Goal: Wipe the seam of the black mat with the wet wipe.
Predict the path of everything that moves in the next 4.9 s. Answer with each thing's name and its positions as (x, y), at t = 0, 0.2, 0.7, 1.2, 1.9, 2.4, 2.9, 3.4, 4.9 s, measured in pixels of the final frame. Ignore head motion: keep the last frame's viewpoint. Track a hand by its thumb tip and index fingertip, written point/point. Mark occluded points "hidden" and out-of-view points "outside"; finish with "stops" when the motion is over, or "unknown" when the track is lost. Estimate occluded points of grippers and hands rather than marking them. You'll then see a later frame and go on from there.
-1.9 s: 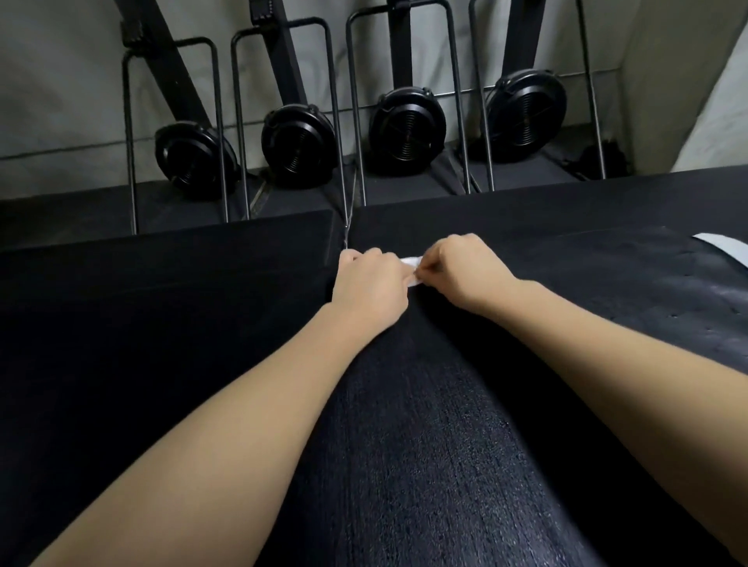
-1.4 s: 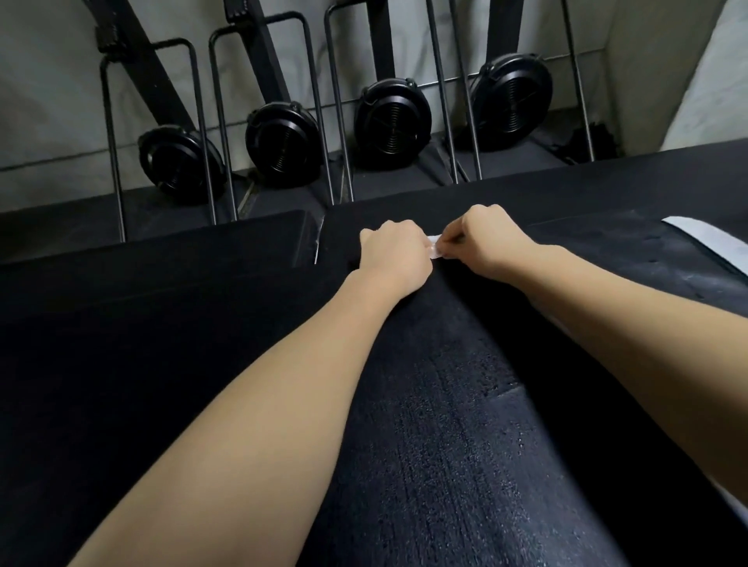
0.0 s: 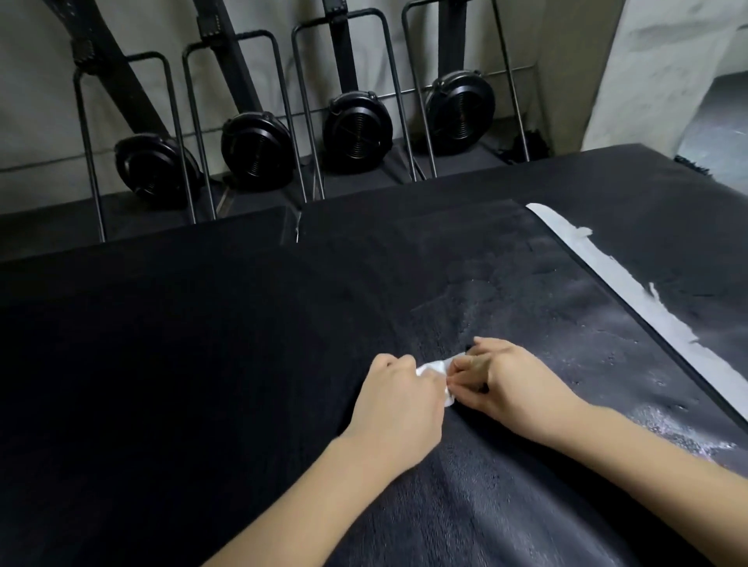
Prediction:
white wet wipe: (439, 376) (425, 327) (460, 432) (453, 408) (468, 494) outside outside outside outside
left hand: (428, 416)/(421, 412) (428, 330)/(415, 337) (458, 482)/(451, 475) (456, 416)/(448, 417) (467, 523)/(460, 520) outside outside outside outside
right hand: (450, 381)/(464, 403) (432, 336)/(435, 347) (476, 448)/(475, 461) (465, 417)/(466, 428) (486, 508)/(485, 521) outside outside outside outside

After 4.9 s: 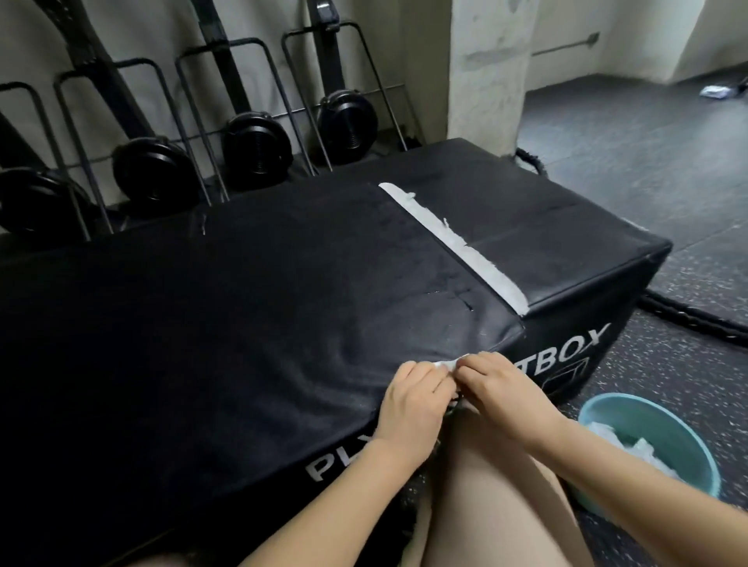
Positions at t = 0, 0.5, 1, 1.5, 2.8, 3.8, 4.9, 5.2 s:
white wet wipe: (450, 367) (447, 372) (426, 385) (515, 332) (393, 352) (291, 368) (305, 388) (313, 426)
black padded mat with white strip: (216, 351) (216, 351) (216, 351) (216, 351) (205, 350) (119, 364) (171, 383) (171, 383)
left hand: (446, 374)/(449, 386) (432, 382)/(437, 398) (412, 401)/(418, 396) (502, 347)/(504, 353) (335, 485)/(336, 407) (132, 495)/(187, 418) (310, 387)/(310, 389) (309, 437)/(313, 448)
right hand: (458, 392)/(460, 388) (455, 384)/(447, 385) (438, 401)/(432, 403) (520, 348)/(516, 343) (387, 432)/(372, 383) (260, 451)/(245, 395) (311, 393)/(312, 393) (317, 433)/(318, 432)

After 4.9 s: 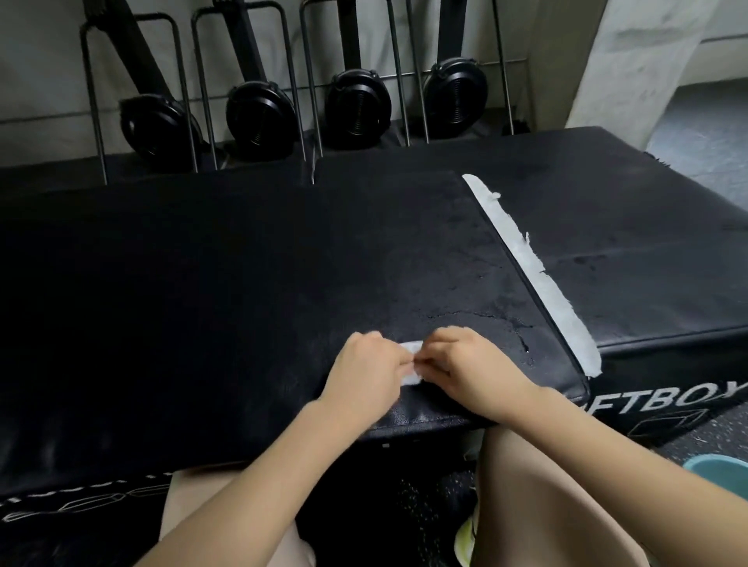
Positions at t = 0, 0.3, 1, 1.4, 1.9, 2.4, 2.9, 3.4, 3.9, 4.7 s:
white wet wipe: (411, 360) (417, 402) (410, 347) (403, 286) (397, 285) (392, 254) (386, 224) (389, 226) (373, 190) (373, 193)
left hand: (420, 362)/(416, 363) (415, 412)/(412, 423) (400, 360)/(407, 364) (399, 293)/(402, 288) (391, 292)/(395, 291) (389, 254)/(392, 254) (381, 226)/(385, 227) (387, 223)/(386, 231) (374, 185)/(377, 188) (371, 189)/(375, 196)
right hand: (417, 367)/(415, 367) (423, 410)/(418, 408) (419, 356)/(414, 357) (410, 294)/(408, 295) (403, 288)/(403, 291) (398, 260)/(404, 263) (396, 228)/(396, 236) (397, 234)/(396, 239) (382, 194)/(382, 203) (378, 192)/(381, 205)

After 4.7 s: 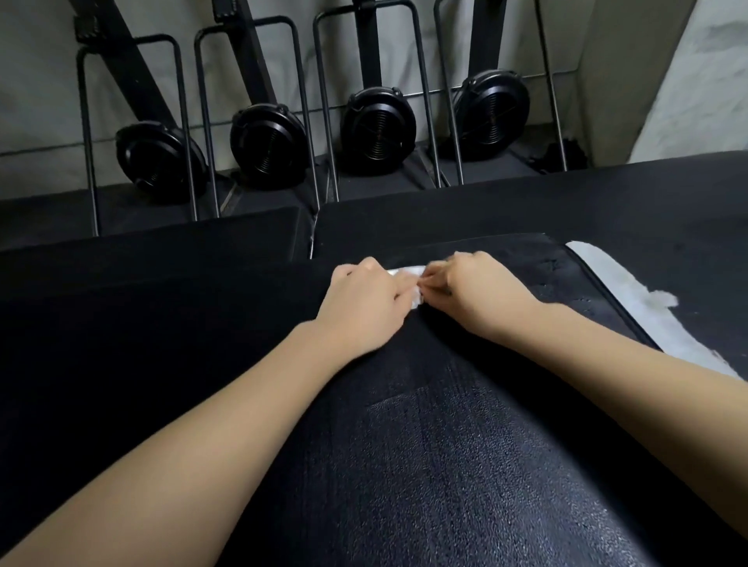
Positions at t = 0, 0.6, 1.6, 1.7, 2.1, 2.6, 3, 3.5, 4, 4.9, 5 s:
white wet wipe: (411, 282) (457, 248) (484, 323) (476, 313) (483, 315) (500, 362) (512, 406) (523, 417) (547, 481) outside outside
left hand: (410, 281)/(416, 286) (448, 241)/(448, 264) (461, 324)/(470, 336) (451, 323)/(470, 320) (472, 313)/(481, 330) (475, 369)/(495, 370) (480, 412)/(508, 410) (506, 422)/(527, 425) (533, 515)/(553, 486) outside outside
right hand: (423, 284)/(424, 298) (471, 245)/(464, 258) (491, 327)/(491, 332) (488, 316)/(487, 323) (498, 318)/(498, 327) (526, 370)/(517, 380) (542, 411)/(538, 423) (564, 429)/(546, 448) (583, 478)/(576, 506) outside outside

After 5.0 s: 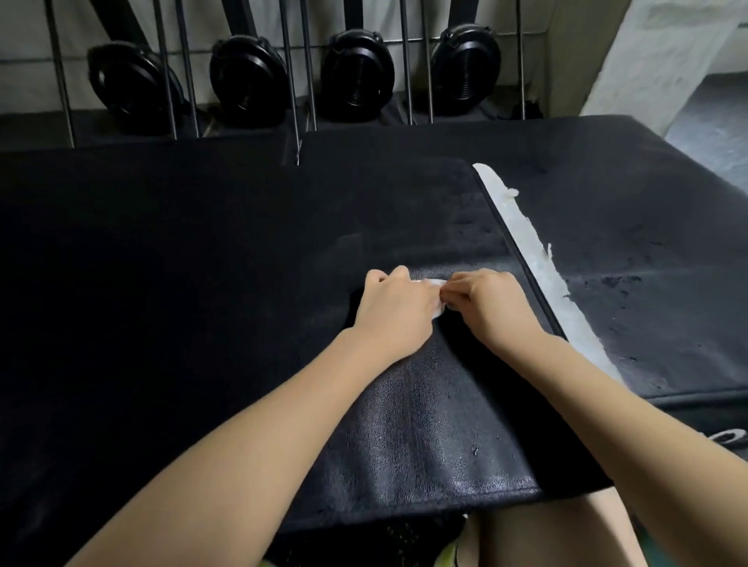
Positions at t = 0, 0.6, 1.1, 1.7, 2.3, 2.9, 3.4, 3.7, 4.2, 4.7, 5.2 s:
white wet wipe: (436, 295) (462, 454) (458, 460) (491, 363) (527, 365) (562, 389) (557, 455) (503, 330) (531, 361) (502, 279) (475, 253)
left hand: (428, 296)/(441, 289) (433, 480)/(447, 481) (441, 489)/(450, 477) (489, 373)/(485, 371) (514, 384)/(520, 376) (538, 399)/(556, 399) (535, 479)/(554, 463) (484, 340)/(509, 329) (500, 393)/(521, 380) (481, 282)/(496, 280) (457, 267)/(474, 255)
right hand: (452, 299)/(453, 312) (470, 463)/(468, 469) (467, 474)/(469, 485) (508, 374)/(507, 392) (544, 371)/(543, 388) (569, 397)/(568, 407) (578, 476)/(580, 490) (520, 336)/(523, 354) (544, 376)/(549, 386) (517, 284)/(517, 297) (494, 259)/(494, 269)

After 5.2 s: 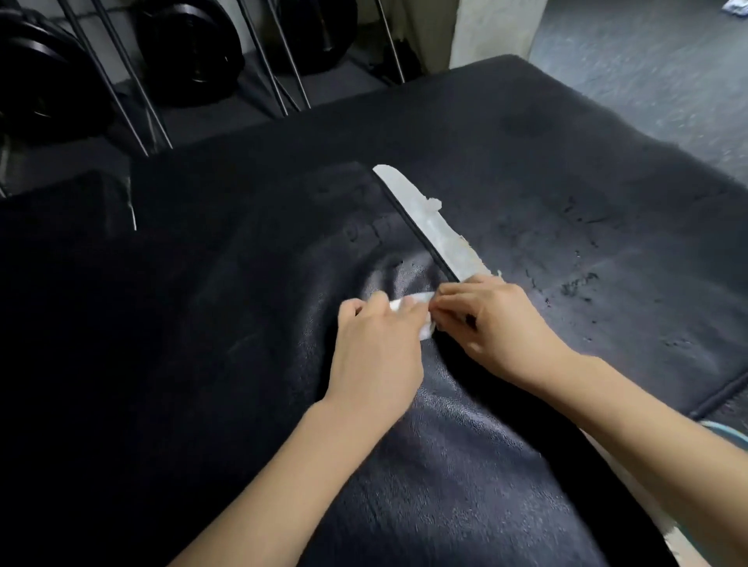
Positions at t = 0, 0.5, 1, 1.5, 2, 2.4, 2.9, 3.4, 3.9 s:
white wet wipe: (418, 313) (426, 352) (427, 313) (384, 235) (379, 258) (375, 263) (363, 226) (361, 200) (353, 221)
left hand: (401, 340)/(419, 320) (419, 383)/(432, 350) (416, 345)/(425, 315) (370, 255)/(383, 234) (369, 280)/(377, 262) (366, 284)/(372, 268) (348, 238)/(367, 221) (339, 221)/(351, 198) (340, 243)/(350, 232)
right hand: (442, 312)/(447, 327) (446, 364)/(439, 358) (451, 323)/(442, 320) (406, 238)/(400, 245) (398, 260)/(396, 265) (401, 272)/(391, 273) (396, 240)/(387, 238) (383, 209)/(374, 215) (380, 227)/(370, 232)

